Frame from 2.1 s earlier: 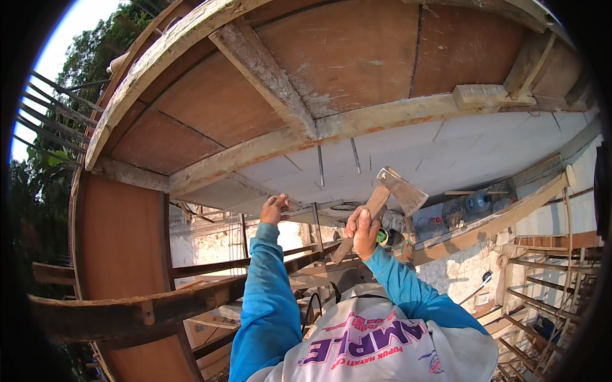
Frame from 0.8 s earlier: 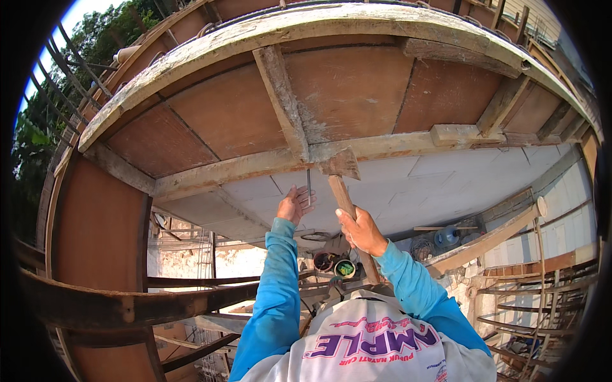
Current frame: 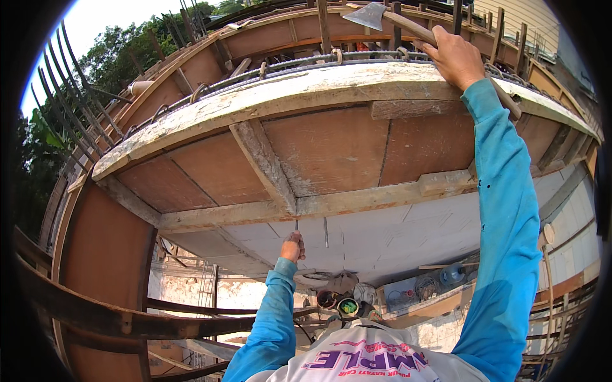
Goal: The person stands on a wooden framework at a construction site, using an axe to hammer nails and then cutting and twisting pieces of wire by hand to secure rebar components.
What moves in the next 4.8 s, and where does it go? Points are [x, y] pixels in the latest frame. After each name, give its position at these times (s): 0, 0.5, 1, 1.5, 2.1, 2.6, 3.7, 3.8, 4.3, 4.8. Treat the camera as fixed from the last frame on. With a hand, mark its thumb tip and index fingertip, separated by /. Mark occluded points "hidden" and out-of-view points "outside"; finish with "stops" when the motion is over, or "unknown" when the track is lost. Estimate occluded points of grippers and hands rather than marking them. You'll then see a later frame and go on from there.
hatchet with wooden handle: [411, 29] [410, 44] [409, 39] [414, 43] [402, 40] [402, 40] [401, 42] [404, 40] [405, 42] [499, 90]
short metal rod: [296, 231] [296, 226] [299, 223] [294, 228] [299, 231] [295, 228] [294, 230] [296, 227] [298, 230] [311, 275]
left hand: [299, 231]/[302, 239] [295, 222]/[299, 231] [291, 222]/[294, 231] [291, 228]/[290, 232] [287, 223]/[289, 230] [285, 220]/[288, 229] [294, 229]/[295, 239] [296, 227]/[294, 236] [294, 232]/[294, 245] [307, 295]/[308, 309]
right hand: [424, 42]/[440, 42] [413, 54]/[428, 51] [426, 50]/[424, 45] [414, 51]/[427, 45] [406, 55]/[416, 51] [405, 54]/[416, 50] [417, 52]/[428, 47] [417, 50]/[427, 46] [418, 51]/[428, 46] [419, 58]/[432, 55]

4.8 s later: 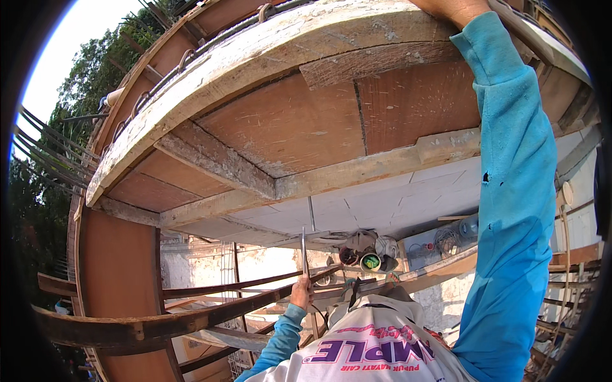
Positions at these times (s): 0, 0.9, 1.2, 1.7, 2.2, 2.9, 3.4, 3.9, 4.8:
hatchet with wooden handle: [521, 29] [510, 175] [457, 238] [488, 293] [445, 272] [428, 272] [440, 294] [430, 336] [443, 336]
short metal rod: [304, 256] [367, 220] [439, 245] [488, 286] [434, 252] [419, 247] [438, 287] hidden hidden
left hand: [306, 274]/[309, 288] [368, 260]/[370, 269] [421, 271]/[415, 276] [382, 218]/[390, 217] [386, 228]/[394, 217] [395, 255]/[400, 239] [397, 225]/[391, 201] [443, 165]/[442, 147] [442, 152]/[438, 141]
right hand: outside [483, 182]/[478, 180] [440, 250]/[437, 242] [477, 291]/[476, 293] [412, 272]/[414, 268] [401, 272]/[406, 265] [423, 306]/[427, 304] [418, 341]/[417, 343] [430, 342]/[429, 346]

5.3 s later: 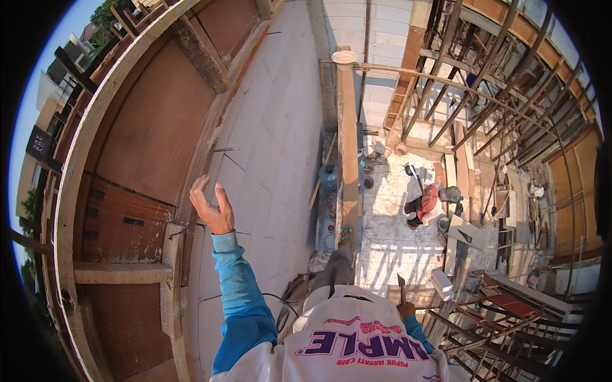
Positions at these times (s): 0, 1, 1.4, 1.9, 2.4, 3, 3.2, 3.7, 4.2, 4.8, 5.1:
hatchet with wooden handle: [403, 290] [406, 242] [409, 212] [392, 153] [393, 150] [412, 129] [411, 122] [390, 89] [361, 69] [352, 72] [351, 64]
left hand: [219, 185]/[210, 178] [239, 154]/[239, 164] [239, 159]/[239, 164] [236, 165]/[237, 175] [279, 115]/[272, 116] [264, 47]/[265, 52] [266, 47]/[267, 51] [264, 48]/[265, 55] [266, 54]/[270, 58] [285, 47]/[290, 49] [288, 45]/[293, 48]
right hand: [397, 306]/[401, 308] [405, 258]/[413, 261] [409, 224]/[413, 229] [394, 164]/[398, 167] [397, 160]/[401, 162] [410, 138]/[414, 141] [411, 131]/[414, 134] [391, 94]/[394, 96] [360, 71]/[362, 73] [348, 70]/[352, 72] [348, 67]/[353, 65]

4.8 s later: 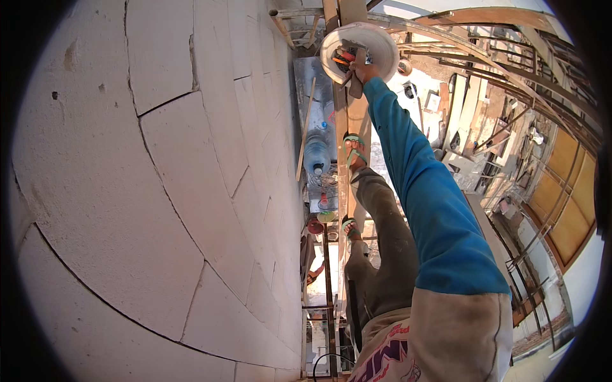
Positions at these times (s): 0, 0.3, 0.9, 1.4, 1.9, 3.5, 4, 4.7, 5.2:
hatchet with wooden handle: [359, 69] [361, 65] [362, 56] [405, 139] [439, 244] [406, 288] [418, 296] [397, 294] [368, 301]
white plastic bucket of tools: [359, 54] [359, 54] [358, 56] [393, 139] [430, 241] [397, 285] [412, 291] [389, 291] [364, 299]
left hand: [270, 355]/[278, 352] [274, 357]/[283, 354] [261, 344]/[271, 343] [252, 331]/[262, 331] [243, 335]/[253, 335] outside outside outside outside
right hand: [349, 66]/[357, 61] [354, 82]/[367, 69] [353, 48]/[354, 56] [415, 145]/[402, 156] [442, 249]/[450, 251] [401, 294]/[401, 290] [426, 296]/[435, 294] [395, 299]/[394, 295] [370, 305]/[365, 302]

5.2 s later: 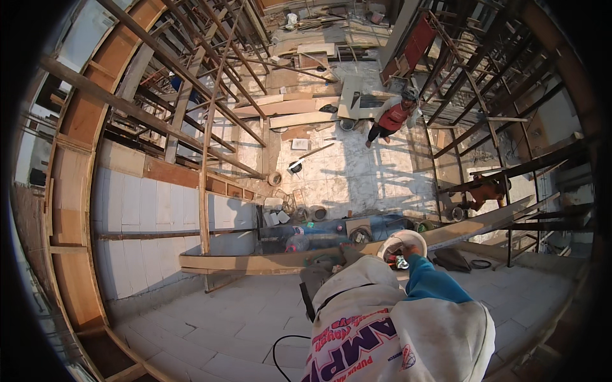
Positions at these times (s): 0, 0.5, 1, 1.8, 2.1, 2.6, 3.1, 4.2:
hatchet with wooden handle: [400, 249] [402, 238] [404, 275] [374, 317] [370, 320] [365, 323] [378, 316] [410, 314]
white plastic bucket of tools: [402, 250] [396, 239] [400, 272] [376, 308] [375, 311] [367, 314] [377, 310] [406, 312]
left hand: outside [184, 345]/[181, 350] [202, 265]/[202, 269] [239, 200]/[238, 202] [257, 187]/[256, 191] [278, 175]/[276, 177] [316, 168]/[313, 171] [487, 157]/[482, 154]
right hand: [403, 247]/[406, 249] [407, 245]/[408, 245] [407, 275]/[409, 275] [387, 321]/[389, 323] [382, 322]/[383, 324] [376, 326]/[374, 328] [381, 324]/[379, 325] [411, 327]/[409, 326]

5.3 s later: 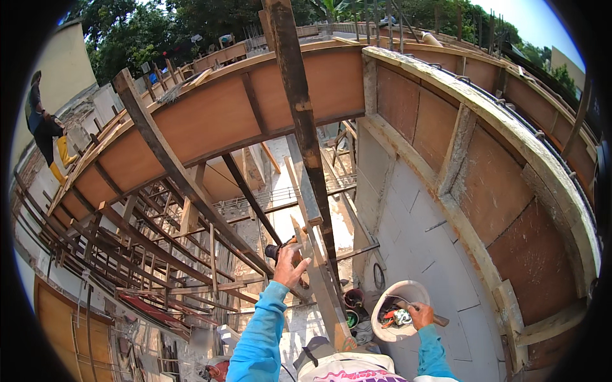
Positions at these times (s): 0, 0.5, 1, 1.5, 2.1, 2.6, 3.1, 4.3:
hatchet with wooden handle: [421, 312] [370, 147] [331, 68] [309, 33] [295, 33] [295, 33] [295, 33] hidden
white plastic bucket of tools: [400, 310] [379, 177] [336, 22] [307, 38] [301, 37] [301, 37] [301, 37] hidden
left hand: [311, 260]/[303, 246] [331, 209]/[330, 208] [334, 216]/[334, 213] [330, 209]/[330, 207] [336, 212]/[333, 211] [269, 177]/[260, 167] [177, 154]/[155, 161] [181, 152]/[158, 156]
right hand: [412, 307]/[413, 305] [394, 118]/[395, 114] outside [302, 1]/outside [306, 31]/[309, 27] [317, 98]/[312, 92] [214, 102]/[208, 104] unknown

